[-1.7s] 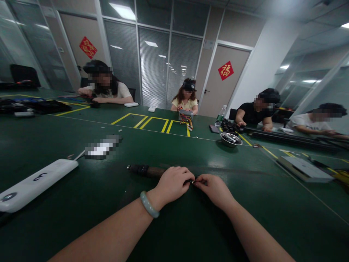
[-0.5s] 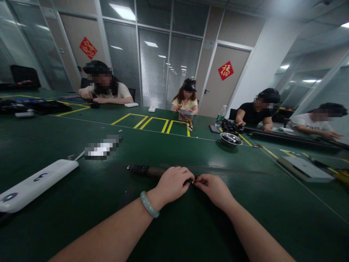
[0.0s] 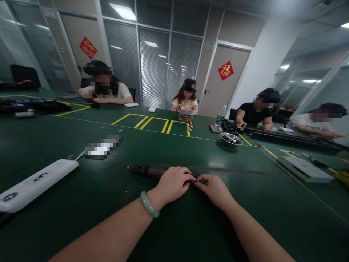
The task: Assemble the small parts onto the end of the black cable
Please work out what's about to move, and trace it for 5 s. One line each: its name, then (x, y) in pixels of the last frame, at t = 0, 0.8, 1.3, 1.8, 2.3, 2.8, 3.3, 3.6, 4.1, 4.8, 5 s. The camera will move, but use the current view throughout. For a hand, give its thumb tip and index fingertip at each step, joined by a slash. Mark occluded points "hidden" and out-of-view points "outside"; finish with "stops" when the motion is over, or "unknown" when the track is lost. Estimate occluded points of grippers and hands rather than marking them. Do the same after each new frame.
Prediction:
right hand: (170, 183)/(169, 186) (168, 183)/(168, 185) (168, 183)/(167, 185) (169, 188)/(166, 184) (176, 188)/(175, 189) (172, 183)/(170, 185) stops

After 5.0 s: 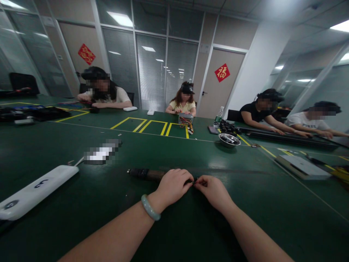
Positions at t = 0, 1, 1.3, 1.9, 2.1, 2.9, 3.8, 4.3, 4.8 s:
black cable with thick cylindrical end: (158, 175) (158, 176) (158, 176) (159, 176) (159, 176) (158, 176) (214, 177) (248, 189) (311, 210)
left hand: (165, 184)/(166, 182) (165, 184)/(167, 183) (165, 184)/(165, 182) (164, 184)/(165, 182) (164, 184)/(165, 184) (162, 185)/(166, 183) (162, 185)/(170, 173) (162, 187)/(165, 176) (164, 188)/(165, 176)
right hand: (171, 185)/(170, 187) (171, 185)/(170, 187) (171, 185)/(169, 187) (170, 184)/(169, 186) (170, 184)/(169, 186) (169, 184)/(168, 184) (217, 188)/(218, 191) unknown

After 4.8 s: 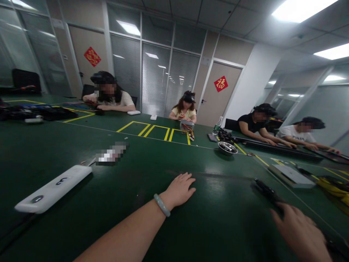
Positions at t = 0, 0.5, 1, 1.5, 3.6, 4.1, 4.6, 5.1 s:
black cable with thick cylindrical end: (285, 207) (272, 202) (272, 202) (272, 202) hidden (169, 173) stops
left hand: (169, 190)/(170, 180) (164, 193)/(170, 183) (165, 194)/(171, 182) (166, 194)/(170, 182) (173, 185)/(173, 169) (172, 181)/(175, 169) (170, 188)/(173, 176) (166, 184)/(172, 178)
right hand: (233, 207)/(237, 202) (151, 187)/(146, 181) (153, 191)/(148, 181) (154, 190)/(149, 181) unknown

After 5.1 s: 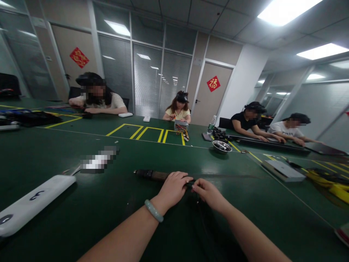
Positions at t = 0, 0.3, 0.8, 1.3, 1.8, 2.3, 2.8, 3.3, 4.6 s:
left hand: (160, 187)/(166, 179) (160, 186)/(165, 179) (159, 188)/(164, 183) (160, 189)/(165, 186) (164, 187)/(165, 186) (161, 185)/(164, 181) (161, 189)/(165, 183) (163, 188)/(165, 185) (164, 189)/(166, 188)
right hand: (167, 187)/(168, 191) (170, 185)/(170, 186) (173, 184)/(173, 185) (172, 192)/(171, 193) (171, 190)/(171, 191) (170, 187)/(169, 188) (170, 189)/(169, 190) stops

